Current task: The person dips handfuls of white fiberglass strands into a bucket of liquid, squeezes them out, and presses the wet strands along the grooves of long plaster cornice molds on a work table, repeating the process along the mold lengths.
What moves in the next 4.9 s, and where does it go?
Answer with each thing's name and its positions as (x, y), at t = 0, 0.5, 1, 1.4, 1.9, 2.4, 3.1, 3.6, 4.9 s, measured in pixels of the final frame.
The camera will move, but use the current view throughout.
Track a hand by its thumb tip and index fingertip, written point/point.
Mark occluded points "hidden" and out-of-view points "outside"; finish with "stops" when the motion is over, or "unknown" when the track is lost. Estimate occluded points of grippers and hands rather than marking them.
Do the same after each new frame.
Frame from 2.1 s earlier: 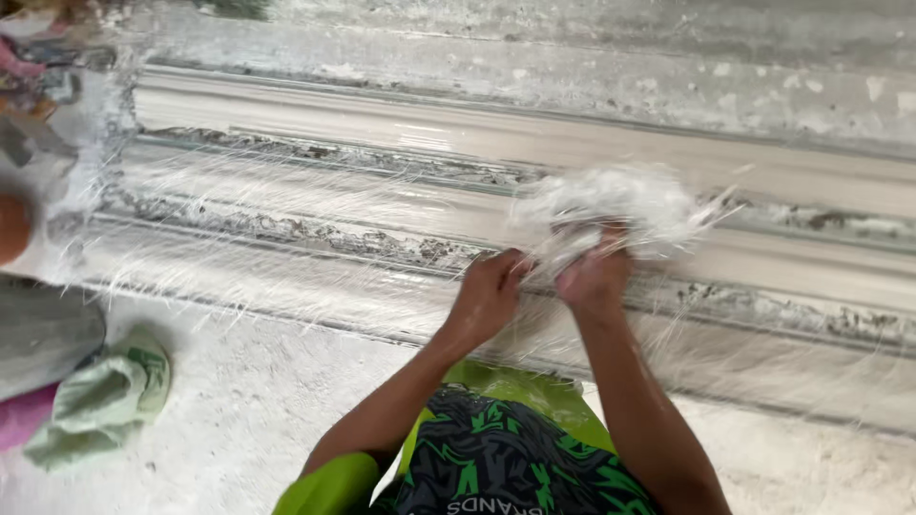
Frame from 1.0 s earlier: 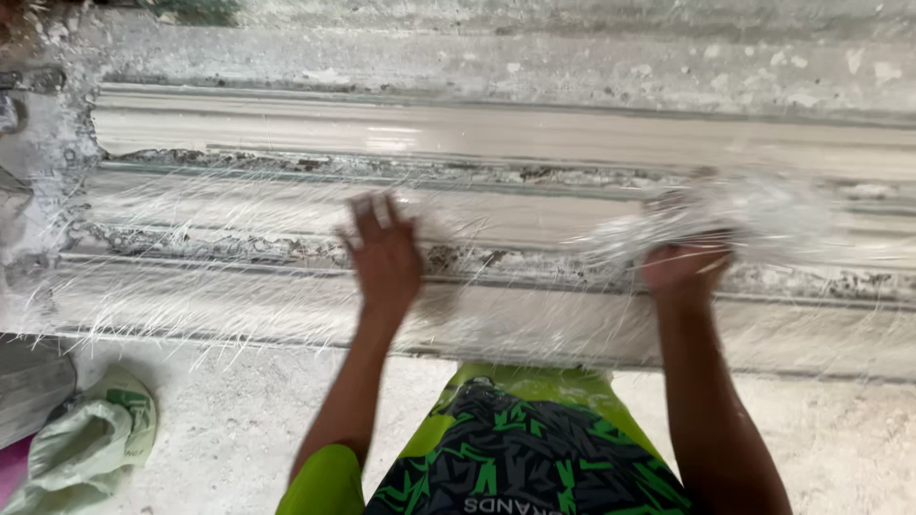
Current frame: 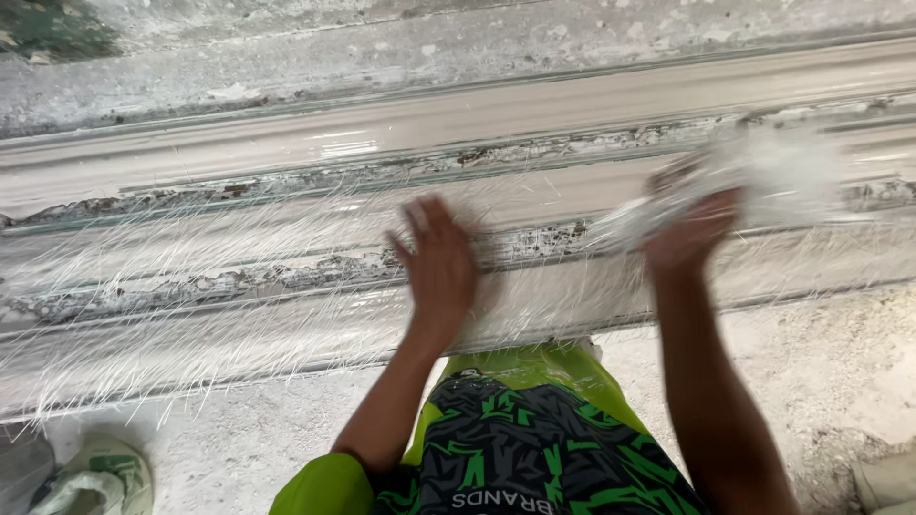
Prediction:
bundle of white fiberglass strands: (744, 183) (839, 117) outside (782, 167) (846, 175) outside outside outside outside
left hand: (481, 230)/(443, 196) (503, 211)/(488, 211) (586, 214)/(581, 219) (695, 217)/(688, 208) (726, 216)/(706, 216) (716, 205)/(693, 192) (837, 210)/(829, 211) (872, 183)/(843, 178) outside
right hand: (725, 185)/(703, 156) (886, 119)/(862, 84) (898, 85)/(867, 60) (766, 163)/(739, 151) (830, 164)/(810, 151) (887, 143)/(852, 139) outside outside outside

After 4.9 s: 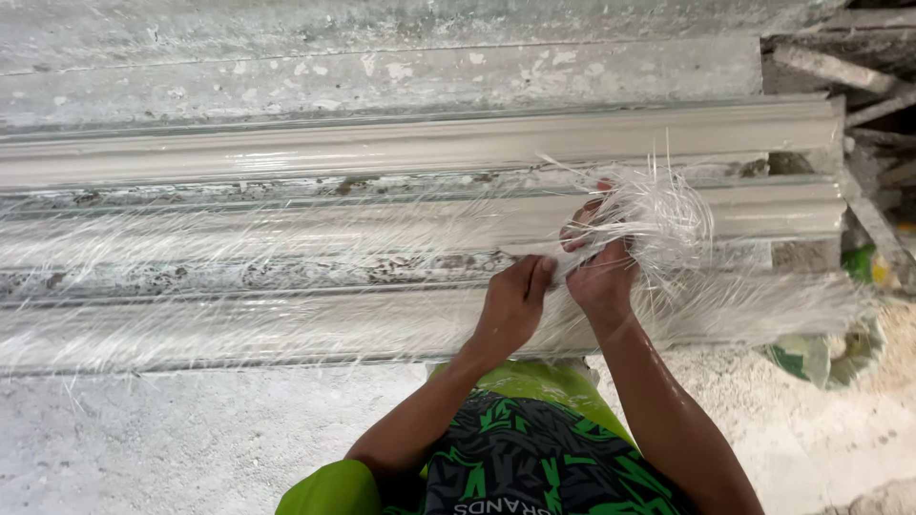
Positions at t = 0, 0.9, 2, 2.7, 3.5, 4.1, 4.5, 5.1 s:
bundle of white fiberglass strands: (644, 222) (855, 166) outside outside outside outside outside outside
left hand: (534, 266)/(535, 263) (495, 220)/(475, 221) (708, 226)/(701, 233) (604, 228)/(598, 223) (471, 224)/(453, 227) (759, 209)/(734, 224) (859, 229)/(844, 228) (878, 232)/(863, 222)
right hand: (645, 210)/(623, 185) (820, 162)/(802, 144) outside outside outside outside outside outside

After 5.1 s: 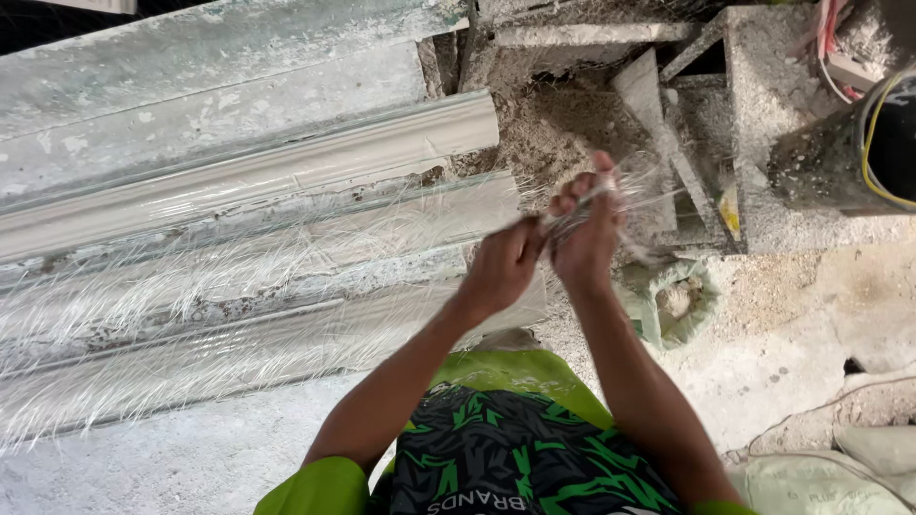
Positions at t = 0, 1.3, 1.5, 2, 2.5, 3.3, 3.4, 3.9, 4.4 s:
bundle of white fiberglass strands: (594, 200) (520, 190) (495, 165) (521, 117) (231, 228) outside outside hidden hidden
left hand: (523, 227)/(522, 216) (427, 235)/(417, 215) (384, 254)/(392, 246) (220, 256)/(222, 250) (64, 290)/(42, 272) outside outside outside outside
right hand: (626, 168)/(614, 152) (517, 169)/(492, 164) (485, 140)/(481, 126) (520, 101)/(496, 109) (218, 206)/(209, 209) outside outside outside outside

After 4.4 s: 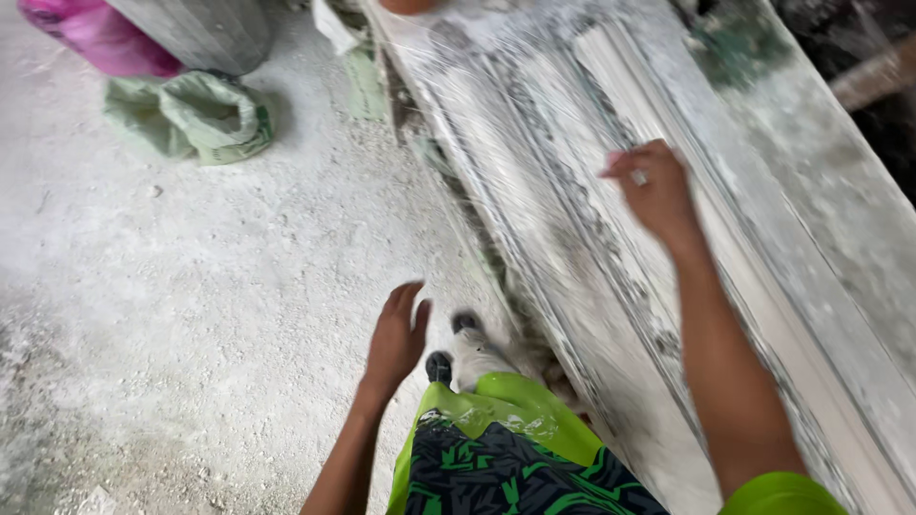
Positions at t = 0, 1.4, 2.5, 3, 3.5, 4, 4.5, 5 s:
bundle of white fiberglass strands: hidden hidden hidden outside outside outside (233, 39) (233, 18)
left hand: (426, 303)/(417, 282) outside/(106, 7) (233, 32)/(210, 21) outside outside outside (251, 51)/(226, 27) (208, 31)/(214, 28)
right hand: (611, 168)/(610, 174) outside (240, 9)/(245, 9) outside outside outside (231, 7)/(233, 4) (245, 26)/(249, 24)

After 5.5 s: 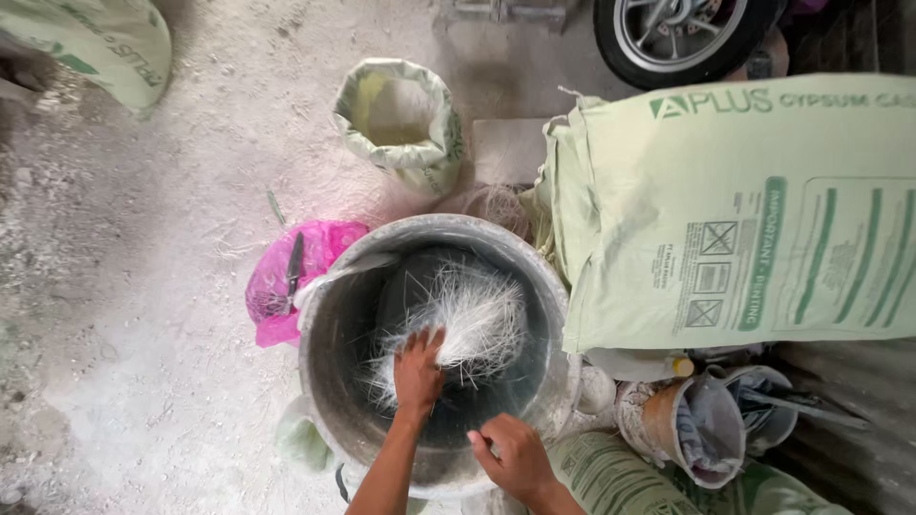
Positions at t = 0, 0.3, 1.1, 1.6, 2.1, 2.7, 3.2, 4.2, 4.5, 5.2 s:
bundle of white fiberglass strands: (461, 326) (461, 351) (515, 401) (524, 335) (673, 263) (650, 428) outside outside outside outside
left hand: (439, 369)/(439, 327) (451, 369)/(451, 339) (552, 415)/(544, 395) (525, 440)/(473, 333) (477, 384)/(481, 383) (496, 504)/(515, 424) outside outside outside outside
right hand: (475, 437)/(490, 445) (440, 421)/(427, 382) (489, 420)/(492, 377) (525, 351)/(523, 325) (673, 298)/(728, 186) (634, 444)/(609, 415) outside outside outside outside

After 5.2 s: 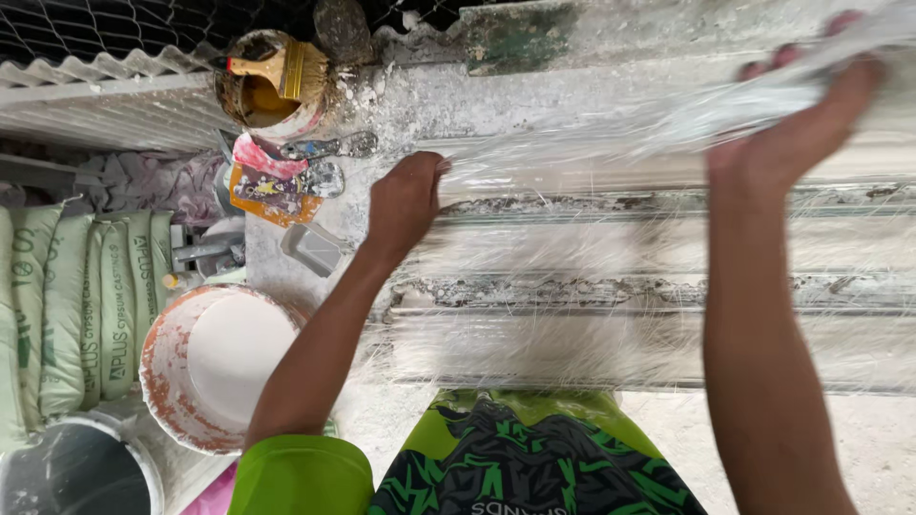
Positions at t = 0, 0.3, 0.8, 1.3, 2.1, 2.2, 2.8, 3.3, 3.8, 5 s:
bundle of white fiberglass strands: (801, 93) (867, 124) (730, 112) (761, 137) outside outside outside outside outside outside
left hand: (436, 168)/(441, 168) (392, 179)/(388, 173) (532, 209)/(544, 214) (592, 202)/(594, 193) (648, 171)/(641, 171) (593, 169)/(575, 155) (672, 155)/(634, 144) (735, 163)/(726, 159) (862, 156)/(847, 153) outside
right hand: (870, 72)/(836, 32) outside (727, 112)/(708, 98) (739, 144)/(739, 116) outside outside outside outside outside outside

